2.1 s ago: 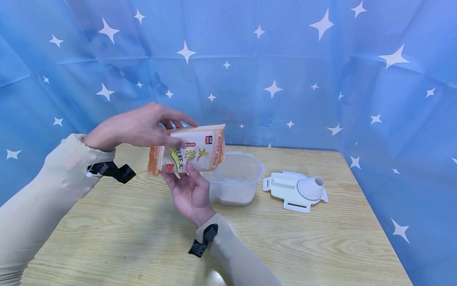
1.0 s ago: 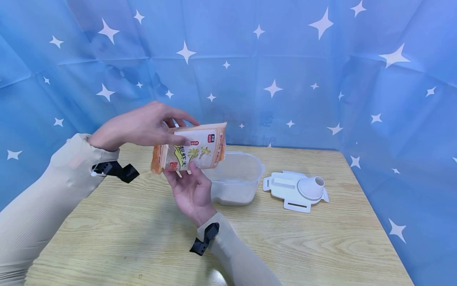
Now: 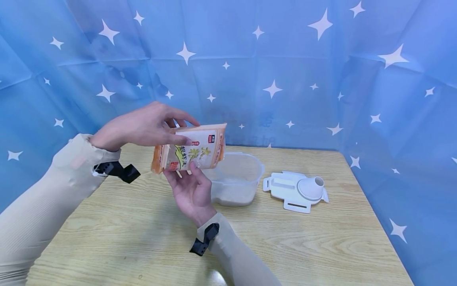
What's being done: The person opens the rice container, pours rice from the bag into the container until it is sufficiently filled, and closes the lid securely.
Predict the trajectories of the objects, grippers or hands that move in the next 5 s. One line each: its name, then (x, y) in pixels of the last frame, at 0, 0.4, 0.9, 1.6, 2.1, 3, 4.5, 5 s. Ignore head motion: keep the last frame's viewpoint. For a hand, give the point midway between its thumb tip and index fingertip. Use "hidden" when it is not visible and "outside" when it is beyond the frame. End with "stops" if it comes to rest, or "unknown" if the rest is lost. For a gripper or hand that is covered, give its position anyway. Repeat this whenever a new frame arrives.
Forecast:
orange and white rice bag: (190, 147) (189, 147) (190, 147) (192, 146) (193, 145) (194, 145) (198, 142) (201, 142)
left hand: (199, 136) (198, 136) (198, 136) (194, 134) (190, 134) (190, 132) (191, 125) (191, 131)

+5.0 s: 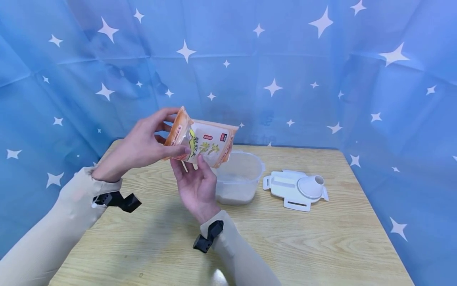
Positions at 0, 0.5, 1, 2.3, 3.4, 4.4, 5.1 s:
orange and white rice bag: (201, 141) (205, 140) (207, 142) (227, 145) (237, 140) (226, 136) (227, 142)
left hand: (192, 130) (199, 125) (204, 128) (234, 131) (229, 144) (216, 139) (212, 137)
right hand: (200, 148) (190, 161) (191, 185) (237, 128) (251, 121) (248, 134) (248, 143)

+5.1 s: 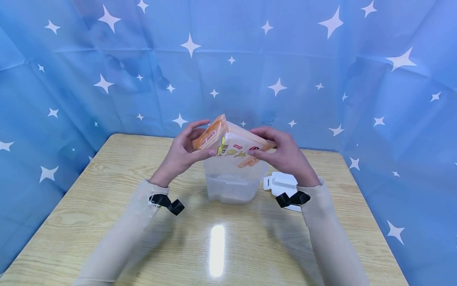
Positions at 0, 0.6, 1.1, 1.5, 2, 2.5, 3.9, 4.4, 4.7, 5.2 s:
orange and white rice bag: (232, 141) (227, 147) (224, 153) (221, 151) (208, 137) (186, 127) (155, 155) (160, 167) (161, 170) (159, 171)
left hand: (217, 136) (229, 143) (225, 157) (221, 153) (207, 140) (181, 131) (152, 155) (155, 164) stops
right hand: (254, 143) (246, 148) (240, 153) (240, 147) (253, 145) (263, 158) (257, 172) stops

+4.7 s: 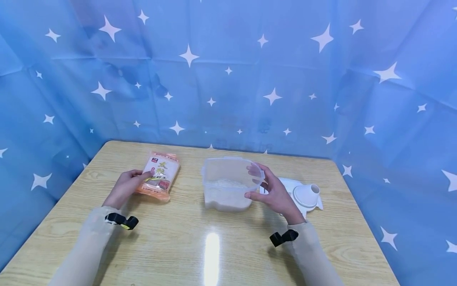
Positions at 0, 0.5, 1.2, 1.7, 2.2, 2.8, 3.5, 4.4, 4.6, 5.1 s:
left hand: (154, 173) (151, 173) (148, 155) (176, 157) (203, 168) (217, 177) stops
right hand: (254, 178) (255, 178) (254, 178) (255, 178) (255, 177) (255, 177) (256, 179) (281, 187) stops

